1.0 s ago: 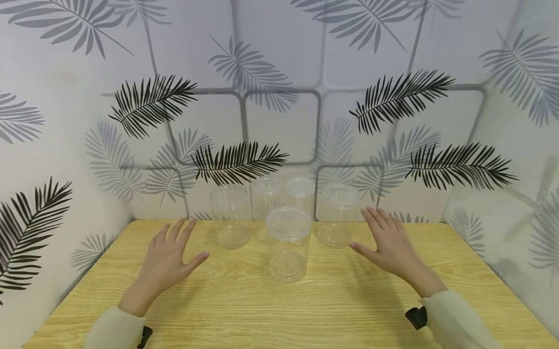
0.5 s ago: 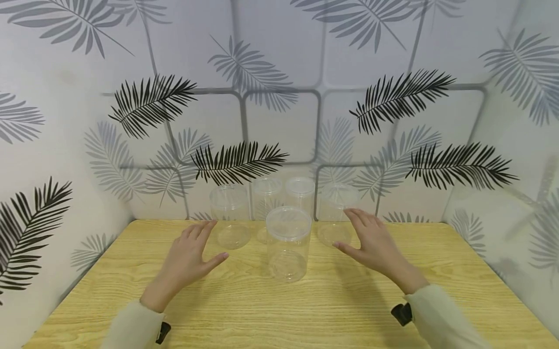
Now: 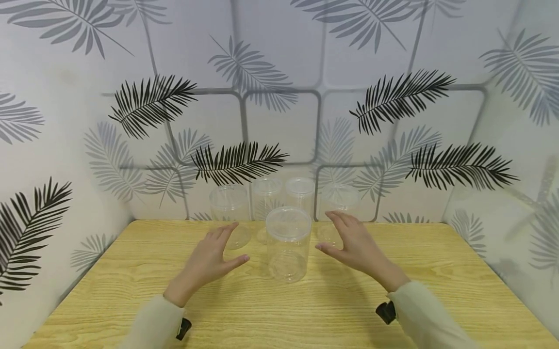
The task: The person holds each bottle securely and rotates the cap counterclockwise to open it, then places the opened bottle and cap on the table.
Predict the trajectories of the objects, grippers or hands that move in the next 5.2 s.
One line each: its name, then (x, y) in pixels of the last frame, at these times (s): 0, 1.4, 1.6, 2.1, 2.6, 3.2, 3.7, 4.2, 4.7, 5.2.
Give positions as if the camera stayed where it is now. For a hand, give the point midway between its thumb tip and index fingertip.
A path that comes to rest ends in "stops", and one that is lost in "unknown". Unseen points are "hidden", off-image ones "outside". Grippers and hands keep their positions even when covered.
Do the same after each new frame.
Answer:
left hand: (248, 234) (282, 233) (284, 233) (284, 233) (283, 231) (283, 227) (284, 228) (284, 233) (284, 231) (282, 228)
right hand: (320, 224) (294, 219) (294, 219) (294, 219) (293, 217) (293, 212) (294, 213) (293, 215) (295, 213) (296, 212)

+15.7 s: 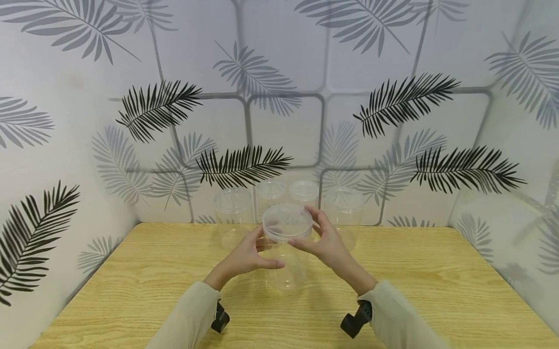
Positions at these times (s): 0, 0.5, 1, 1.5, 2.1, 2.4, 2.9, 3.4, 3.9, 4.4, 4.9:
wide clear plastic jar: (286, 258) (288, 260) (287, 259) (287, 258) (289, 260) (287, 260) (286, 258) (288, 262) (288, 263) (283, 260) (262, 257)
round translucent jar lid: (287, 222) (288, 225) (288, 223) (288, 222) (290, 225) (288, 223) (288, 223) (290, 225) (291, 222) (303, 215) (329, 217)
left hand: (282, 235) (284, 238) (283, 237) (283, 236) (285, 238) (284, 237) (283, 235) (285, 238) (286, 240) (280, 239) (261, 238)
right hand: (298, 219) (299, 218) (301, 217) (298, 219) (300, 218) (301, 218) (297, 219) (298, 219) (299, 216) (310, 212) (333, 213)

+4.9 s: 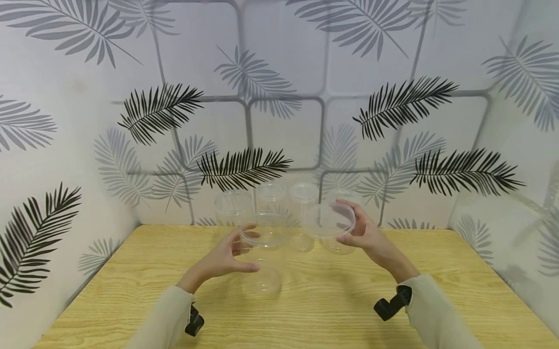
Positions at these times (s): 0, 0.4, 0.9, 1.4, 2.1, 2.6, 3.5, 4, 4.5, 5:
wide clear plastic jar: (262, 259) (238, 256) (209, 252) (186, 249) (169, 247) (167, 248) stops
round translucent jar lid: (329, 219) (353, 224) (380, 236) (406, 242) (418, 257) (420, 266) (422, 270) stops
left hand: (262, 240) (239, 239) (211, 238) (190, 234) (171, 242) (169, 239) (165, 236) (156, 224) (164, 204) (203, 200)
right hand: (333, 215) (354, 219) (378, 227) (397, 233) (403, 243) (399, 251) (401, 250) (396, 223) (371, 204) (331, 204)

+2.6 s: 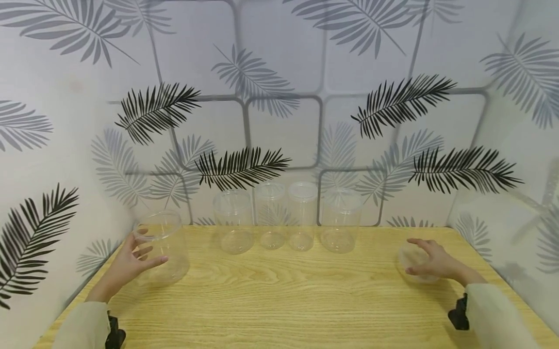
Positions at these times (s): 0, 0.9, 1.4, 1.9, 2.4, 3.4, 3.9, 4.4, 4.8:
left hand: (168, 239) (163, 236) (154, 224) (162, 204) (201, 200) (226, 217) stops
right hand: (398, 249) (400, 249) (395, 221) (370, 203) (329, 202) (273, 216) (257, 216) (251, 212) (250, 209)

